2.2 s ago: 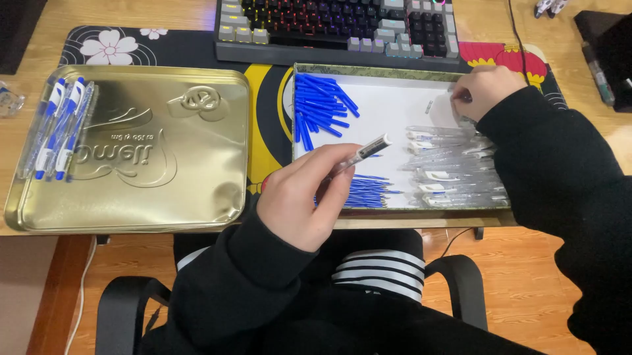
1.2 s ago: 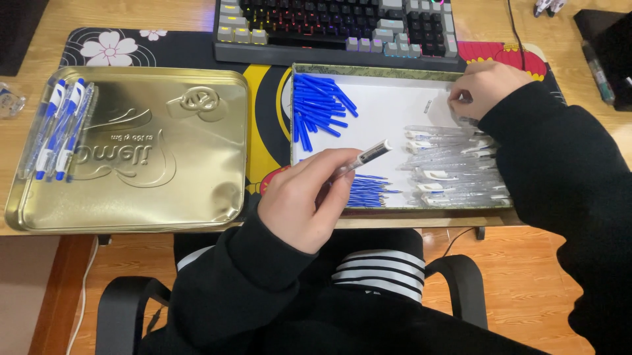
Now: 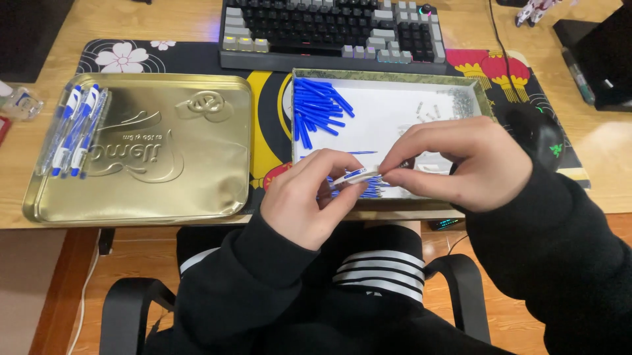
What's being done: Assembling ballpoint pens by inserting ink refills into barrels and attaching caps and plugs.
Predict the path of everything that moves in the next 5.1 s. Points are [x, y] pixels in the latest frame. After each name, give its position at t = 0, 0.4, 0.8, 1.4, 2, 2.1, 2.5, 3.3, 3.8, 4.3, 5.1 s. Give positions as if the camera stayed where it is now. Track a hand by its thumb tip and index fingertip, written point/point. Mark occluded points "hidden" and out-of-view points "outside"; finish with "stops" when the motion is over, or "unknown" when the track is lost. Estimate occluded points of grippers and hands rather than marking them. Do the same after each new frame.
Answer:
clear pen barrel with white clip: [346, 180] [338, 196] [336, 197] [315, 191] [313, 172] [296, 159] [300, 156] [304, 147] [318, 185] [297, 180] [292, 163]
small metal spring: [380, 174] [371, 185] hidden hidden hidden hidden hidden hidden hidden hidden hidden
thin blue ink refill: [341, 153] [341, 153] [341, 153] [341, 153] [338, 154] [338, 154] [346, 150] [366, 134] [403, 121] [380, 126] [368, 111]
left hand: [359, 184]/[357, 173] [354, 198]/[352, 186] [353, 202]/[348, 189] [331, 199]/[326, 180] [325, 178]/[319, 168] [318, 167]/[304, 151] [321, 159]/[316, 151] [312, 141]/[327, 132] [345, 176]/[351, 167] [320, 170]/[323, 163] [315, 155]/[317, 147]
right hand: [389, 180]/[384, 172] [378, 188]/[371, 181] [366, 200]/[366, 187] [337, 184]/[340, 172] [343, 161]/[340, 157] [344, 157]/[340, 154] [358, 145]/[348, 144] [367, 134]/[368, 95] [441, 85]/[453, 66] [412, 102]/[429, 90] [395, 89]/[412, 83]

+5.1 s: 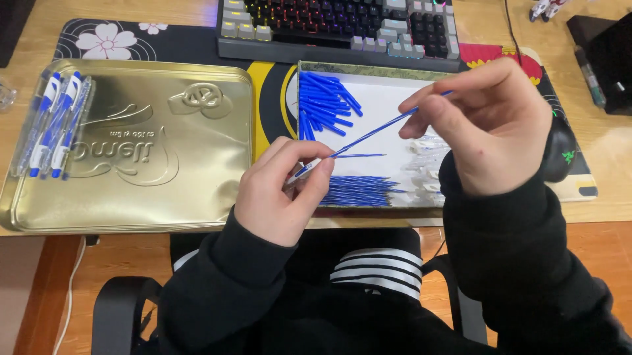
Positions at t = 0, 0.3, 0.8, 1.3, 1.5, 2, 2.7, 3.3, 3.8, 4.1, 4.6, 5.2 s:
clear pen barrel with white clip: [300, 175] [310, 168] [303, 186] [305, 211] [302, 217] [298, 201] [341, 227] [341, 224] [337, 186] [329, 156] [337, 163] [352, 189]
thin blue ink refill: [390, 123] [339, 149] hidden hidden hidden hidden hidden hidden hidden hidden hidden hidden
blue plastic pen plunger: hidden hidden hidden hidden [341, 114] [352, 170] [401, 204] [400, 204] [388, 167] [380, 141] [388, 148] [395, 175]
left hand: [327, 167]/[327, 157] [338, 162]/[341, 146] [335, 180]/[338, 161] [337, 208]/[344, 191] [335, 214]/[341, 195] [328, 195]/[335, 168] [373, 218]/[376, 201] [374, 218]/[374, 202] [365, 184]/[368, 170] [358, 154]/[362, 142] [368, 160]/[368, 150] [386, 186]/[387, 173]
right hand: [422, 100]/[443, 95] [366, 166]/[351, 123] [341, 131]/[340, 117] [346, 122]/[349, 115] [343, 115]/[357, 122] [368, 182]/[366, 175] [421, 203]/[414, 191] [411, 203]/[404, 193] [403, 157]/[394, 149] [394, 136]/[387, 127] [402, 147]/[411, 141] [401, 184]/[414, 175]

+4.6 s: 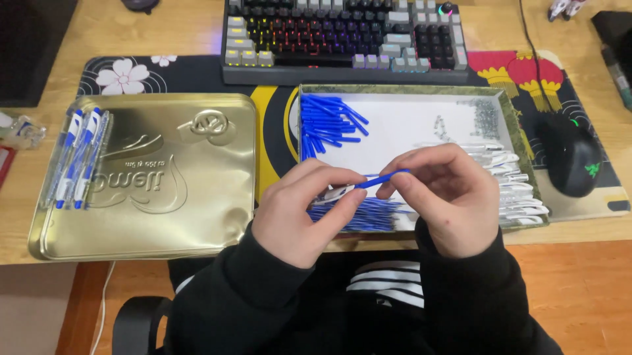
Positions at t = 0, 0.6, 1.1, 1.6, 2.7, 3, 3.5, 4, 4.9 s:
clear pen barrel with white clip: [329, 196] [347, 232] [324, 238] [291, 212] [173, 149] [176, 155] [106, 142] [110, 135] [108, 134]
blue plastic pen plunger: [380, 179] [388, 208] [350, 211] [319, 175] [182, 130] [184, 135] [112, 120] [116, 116] [117, 111]
left hand: [359, 193]/[360, 182] [376, 220]/[378, 206] [348, 219]/[344, 203] [322, 195]/[316, 172] [174, 154]/[168, 146] [165, 162]/[172, 153] [117, 161]/[109, 155] [120, 151]/[107, 144] [134, 160]/[112, 146]
right hand: [394, 178]/[403, 172] [394, 216]/[406, 207] [359, 216]/[353, 211] [373, 210]/[356, 175] [372, 240]/[347, 237] [365, 245]/[344, 245] [369, 252]/[348, 252] [385, 242]/[363, 240] [389, 232]/[370, 228]

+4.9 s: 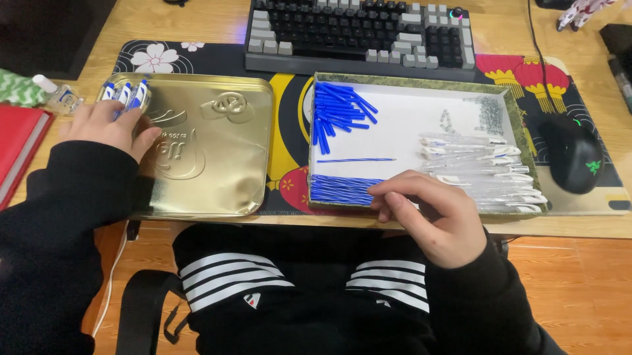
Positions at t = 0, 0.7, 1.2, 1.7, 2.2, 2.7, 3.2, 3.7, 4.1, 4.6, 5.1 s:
left hand: [157, 129]/[138, 115] [199, 140]/[180, 131] [162, 142]/[134, 133] [147, 135]/[116, 121] [142, 129]/[112, 121] [143, 131]/[115, 121] [149, 130]/[118, 112] [224, 144]/[214, 113] [250, 154]/[249, 126] [255, 154]/[259, 133] [262, 150]/[269, 133]
right hand: [390, 197]/[372, 194] [434, 189]/[423, 173] [422, 192]/[409, 175] [427, 189]/[413, 172] [426, 187]/[415, 170] [428, 186]/[417, 170] [440, 189]/[431, 168] [460, 178]/[454, 161] [471, 140]/[467, 130] [464, 148]/[456, 139] [462, 144]/[459, 141]

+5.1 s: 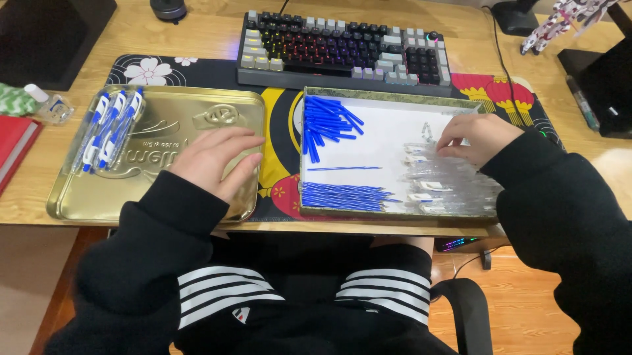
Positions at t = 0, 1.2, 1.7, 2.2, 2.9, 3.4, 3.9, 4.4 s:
clear pen barrel with white clip: [441, 151] [332, 151] [343, 169] [331, 197] [350, 176] [336, 147] [338, 144] [327, 147]
small metal spring: hidden hidden hidden [443, 111] [379, 172] [366, 146] [365, 145] [357, 152]
left hand: [256, 157]/[262, 141] [323, 167]/[329, 144] [336, 184]/[341, 160] [331, 203]/[338, 177] [368, 178]/[375, 168] [354, 153]/[359, 148] [359, 150]/[362, 143] [350, 157]/[348, 143]
right hand: [443, 153]/[439, 151] [441, 103]/[440, 103] [425, 126]/[424, 119] [454, 110]/[446, 112] [387, 170]/[388, 164] [373, 141]/[374, 135] [372, 147]/[373, 142] [365, 149]/[363, 151]

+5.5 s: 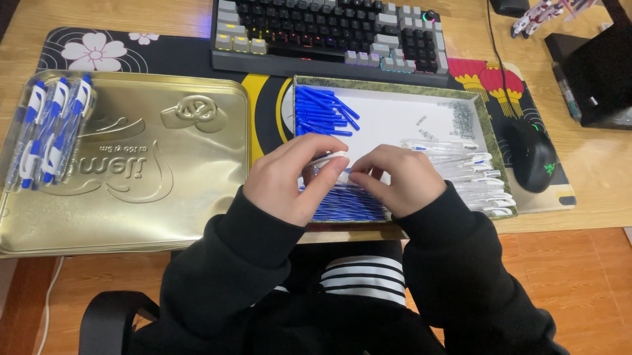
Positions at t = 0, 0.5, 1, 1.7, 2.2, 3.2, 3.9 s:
clear pen barrel with white clip: [320, 163] [323, 178] [323, 181] [309, 176] [296, 185] [286, 190] [240, 173]
thin blue ink refill: [348, 174] [386, 154] [400, 150] hidden hidden hidden hidden
left hand: [340, 162]/[342, 150] [350, 173]/[358, 164] [350, 178]/[348, 179] [337, 170]/[337, 165] [324, 181]/[327, 175] [316, 184]/[319, 174] [272, 158]/[273, 148]
right hand: [355, 176]/[354, 175] [384, 149]/[406, 104] [441, 121]/[451, 112] [378, 139]/[355, 123] [330, 173]/[333, 147] [324, 177]/[330, 174] [340, 131]/[337, 118]

